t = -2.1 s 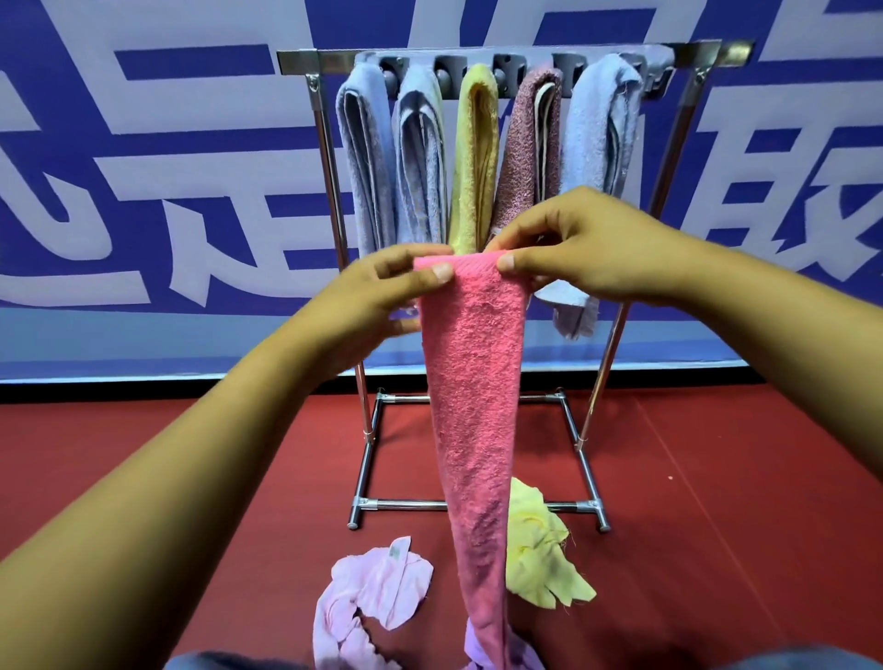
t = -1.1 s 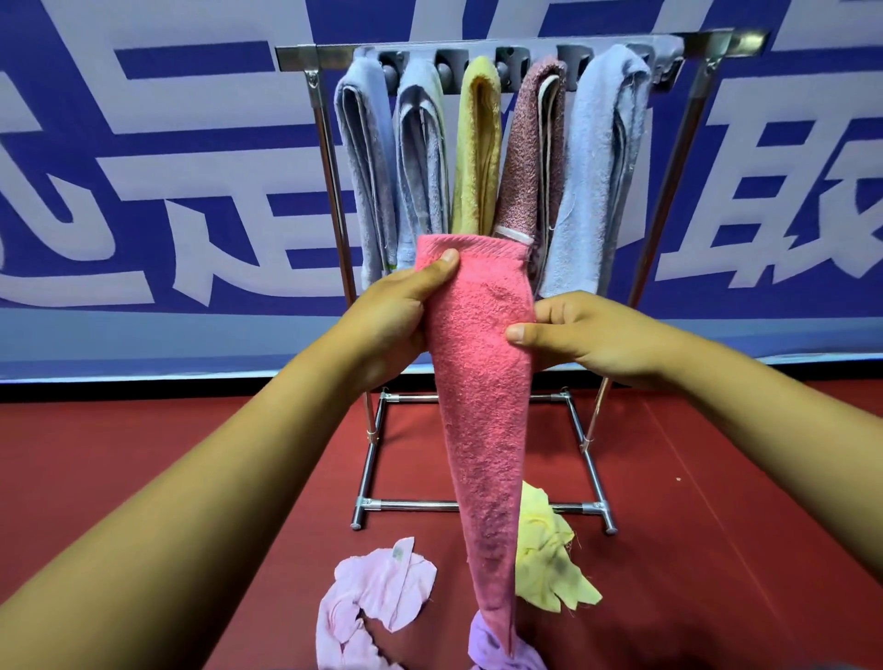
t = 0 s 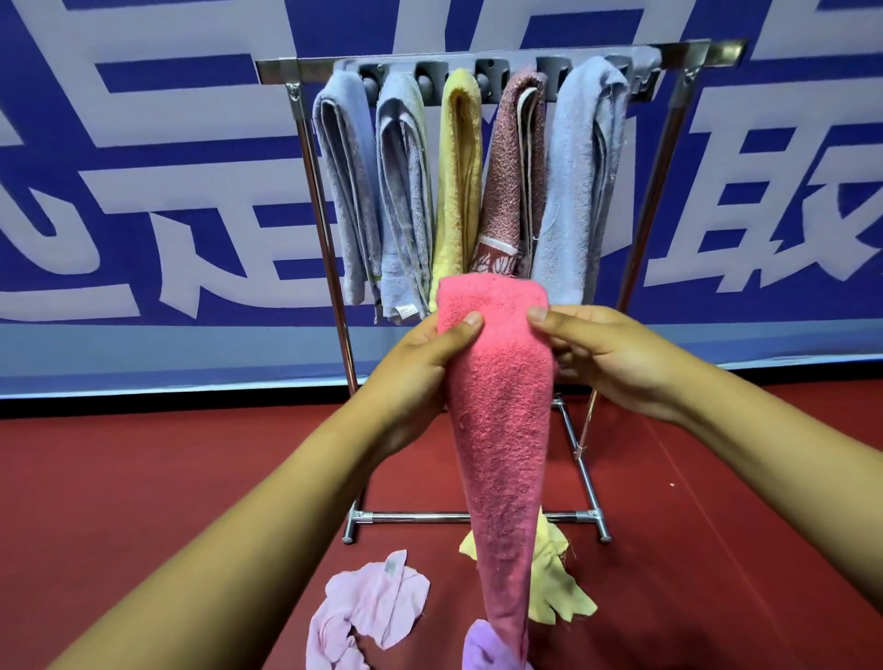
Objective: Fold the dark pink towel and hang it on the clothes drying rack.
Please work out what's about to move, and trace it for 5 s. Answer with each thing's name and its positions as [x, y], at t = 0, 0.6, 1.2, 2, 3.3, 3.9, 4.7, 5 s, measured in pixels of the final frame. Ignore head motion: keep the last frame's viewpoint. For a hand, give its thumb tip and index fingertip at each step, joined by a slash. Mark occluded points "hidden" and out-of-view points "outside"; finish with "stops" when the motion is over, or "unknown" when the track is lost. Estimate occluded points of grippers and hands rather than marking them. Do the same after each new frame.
dark pink towel: [499, 426] [483, 456] [510, 448] [485, 417] [490, 397] [488, 391] [496, 455] [495, 440]
left hand: [482, 320]/[499, 314] [462, 344]/[480, 343] [513, 376]/[519, 356] [482, 279]/[501, 269] [463, 250]/[480, 240] [484, 253]/[500, 245] [470, 321]/[498, 356] [484, 368]/[495, 388]
right hand: [526, 321]/[508, 340] [505, 352]/[485, 363] [525, 331]/[503, 341] [517, 394]/[504, 381] [518, 470]/[544, 462] [498, 383]/[491, 367] [506, 323]/[482, 317] [512, 325]/[489, 327]

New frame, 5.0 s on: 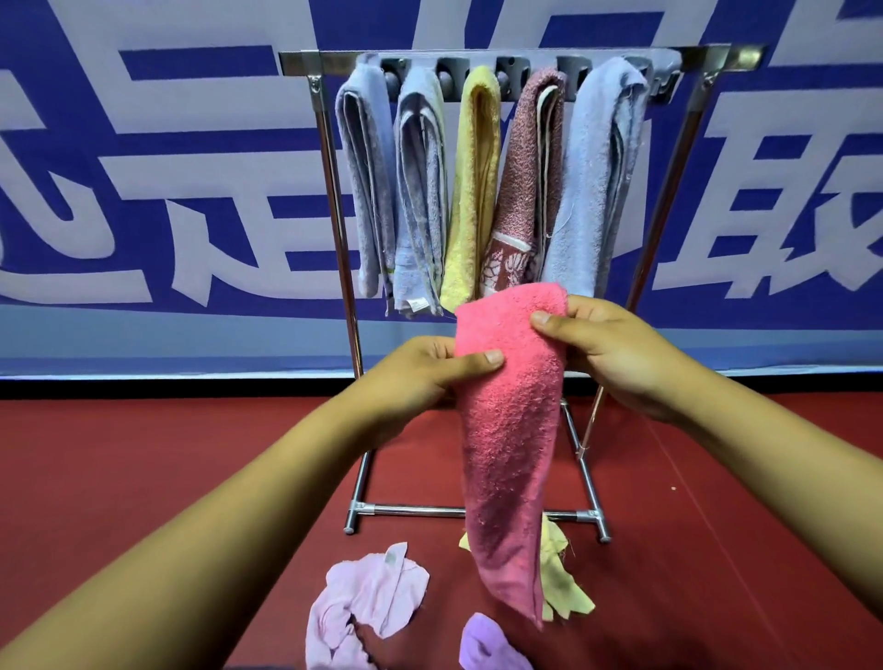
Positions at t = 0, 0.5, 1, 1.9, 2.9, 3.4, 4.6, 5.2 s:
dark pink towel: [508, 428] [495, 448] [500, 444] [509, 451] [506, 453] [493, 450] [481, 445] [482, 441]
left hand: [499, 358]/[509, 377] [492, 330]/[503, 334] [481, 330]/[496, 337] [498, 350]/[518, 366] [498, 353]/[520, 349] [488, 349]/[509, 347] [475, 332]/[501, 327] [461, 317]/[483, 311]
right hand: [528, 317]/[506, 318] [519, 346]/[509, 355] [520, 339]/[502, 342] [535, 320]/[515, 315] [537, 343]/[520, 327] [538, 339]/[533, 346] [520, 389]/[539, 367] [503, 380]/[494, 342]

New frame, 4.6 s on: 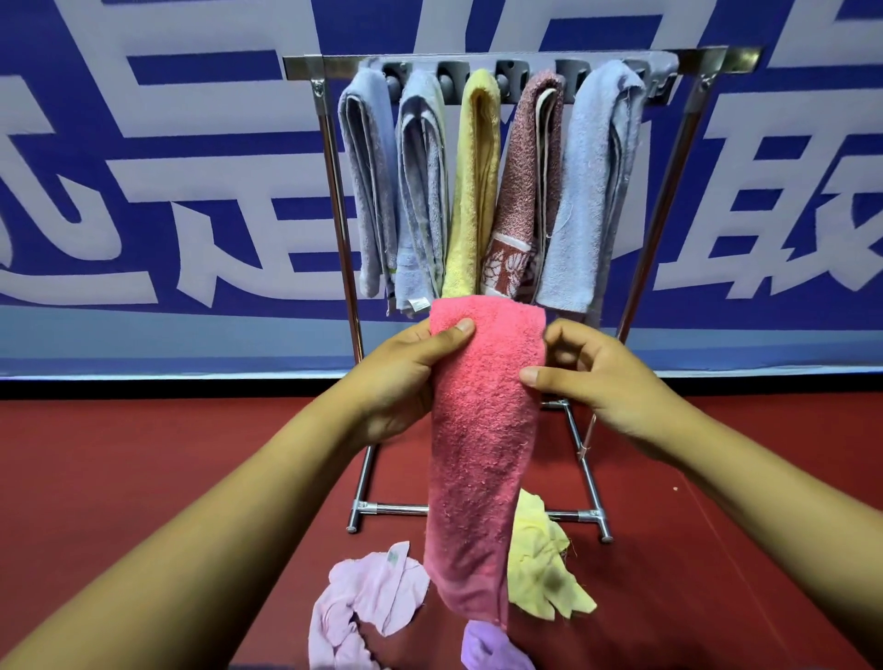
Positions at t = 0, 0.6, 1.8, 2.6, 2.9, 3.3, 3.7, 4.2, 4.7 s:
dark pink towel: [480, 439] [481, 436] [488, 430] [481, 408] [493, 389] [490, 369] [477, 351] [465, 356] [464, 353]
left hand: [474, 329]/[500, 324] [460, 315]/[482, 309] [486, 347]/[489, 331] [479, 314]/[484, 292] [485, 286]/[493, 261] [480, 259]/[493, 237] [468, 242]/[484, 224] [448, 240]/[462, 222] [444, 240]/[455, 219]
right hand: [518, 385]/[537, 363] [502, 376]/[492, 339] [510, 348]/[490, 361] [511, 367]/[524, 362] [526, 375]/[509, 376] [520, 376]/[534, 368] [509, 405]/[486, 407] [510, 390]/[507, 381] [497, 401]/[515, 407]

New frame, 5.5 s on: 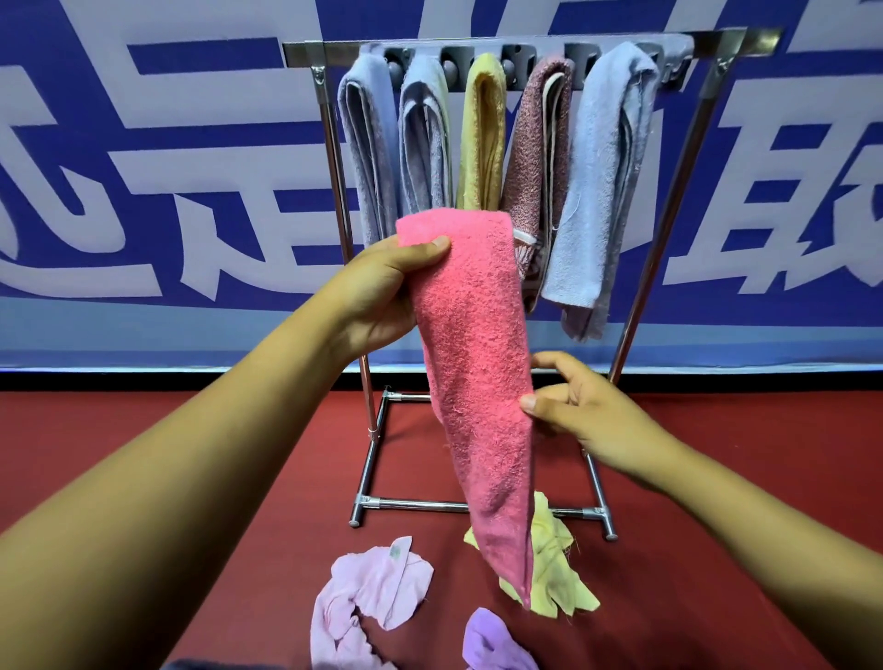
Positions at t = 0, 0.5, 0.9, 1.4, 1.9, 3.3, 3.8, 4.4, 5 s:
dark pink towel: [477, 373] [479, 377] [481, 405] [507, 429] [498, 420] [504, 401] [503, 402] [505, 389] [497, 369]
left hand: [452, 249]/[471, 235] [460, 265]/[480, 252] [476, 293]/[497, 306] [491, 370]/[502, 374] [493, 332]/[499, 323] [493, 358]/[443, 319] [486, 388]/[480, 362] [490, 389]/[498, 380] [476, 400]/[446, 375]
right hand: [514, 399]/[512, 369] [520, 352]/[521, 340] [507, 333]/[495, 342] [531, 319]/[515, 318] [533, 321]/[521, 284] [512, 338]/[513, 291] [535, 326]/[514, 272] [524, 320]/[529, 254] [508, 318]/[522, 248]

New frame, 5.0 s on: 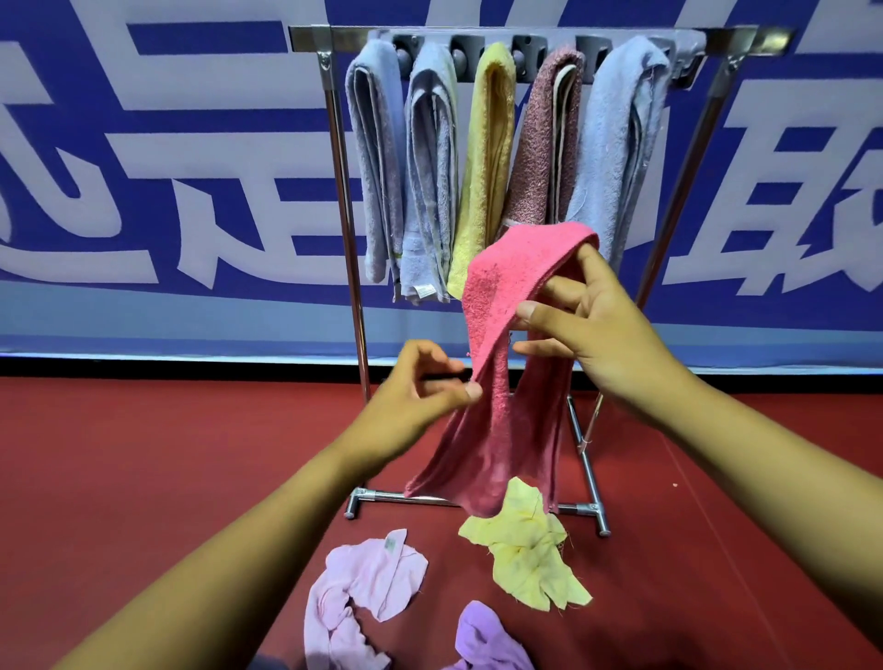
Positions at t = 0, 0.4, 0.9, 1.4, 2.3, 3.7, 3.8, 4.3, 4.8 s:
dark pink towel: [504, 362] [514, 364] [506, 393] [483, 386] [479, 363] [481, 352] [482, 352] [482, 352] [488, 379]
left hand: [481, 393]/[450, 367] [490, 319]/[498, 328] [504, 301]/[523, 309] [482, 282]/[503, 287] [472, 257]/[493, 258] [470, 228]/[489, 232] [466, 226]/[487, 230] [484, 245]/[504, 247] [489, 263]/[515, 270]
right hand: [517, 310]/[532, 240] [531, 298]/[541, 236] [547, 305]/[535, 270] [530, 404]/[530, 362] [488, 434]/[482, 415] [517, 489]/[525, 461] [527, 486]/[521, 475] [525, 349]/[512, 325] [508, 294]/[507, 280]

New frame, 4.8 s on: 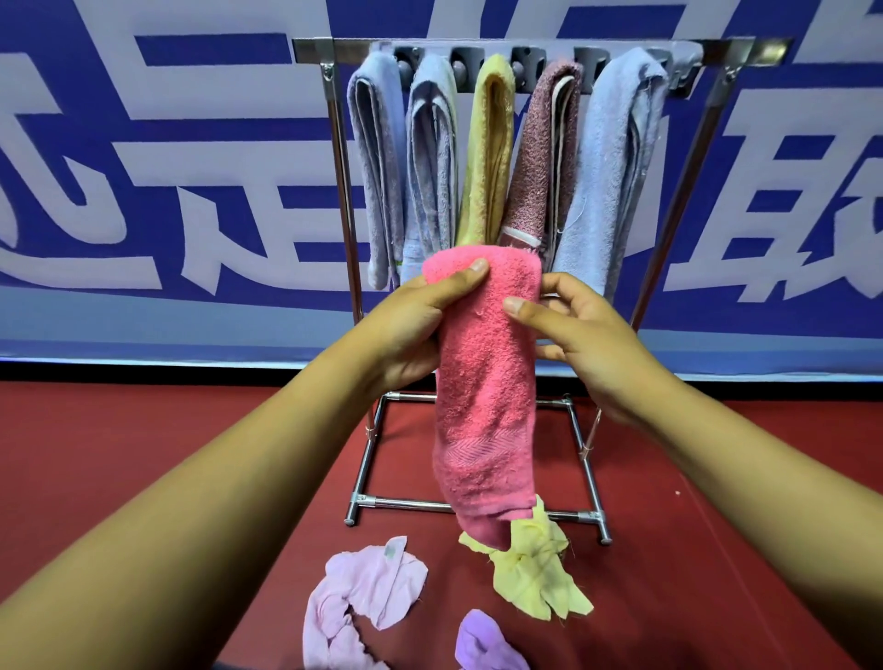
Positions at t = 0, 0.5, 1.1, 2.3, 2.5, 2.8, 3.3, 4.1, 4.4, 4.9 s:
dark pink towel: [486, 387] [498, 381] [493, 377] [545, 345] [551, 348] [559, 338] [557, 343] [564, 349] [555, 349] [538, 363]
left hand: [487, 272]/[513, 278] [487, 267]/[513, 277] [481, 359]/[493, 362] [474, 419]/[474, 388] [463, 394]/[469, 377] [456, 407]/[462, 377] [443, 397]/[456, 367] [441, 393]/[451, 370] [479, 430]/[488, 414] [514, 396]/[521, 384]
right hand: [505, 302]/[505, 288] [501, 329]/[485, 315] [505, 279]/[481, 276] [595, 238]/[571, 228] [599, 240]/[577, 231] [608, 241]/[590, 231] [608, 248]/[591, 239] [605, 247]/[586, 238] [590, 254]/[573, 237] [567, 261]/[544, 247]

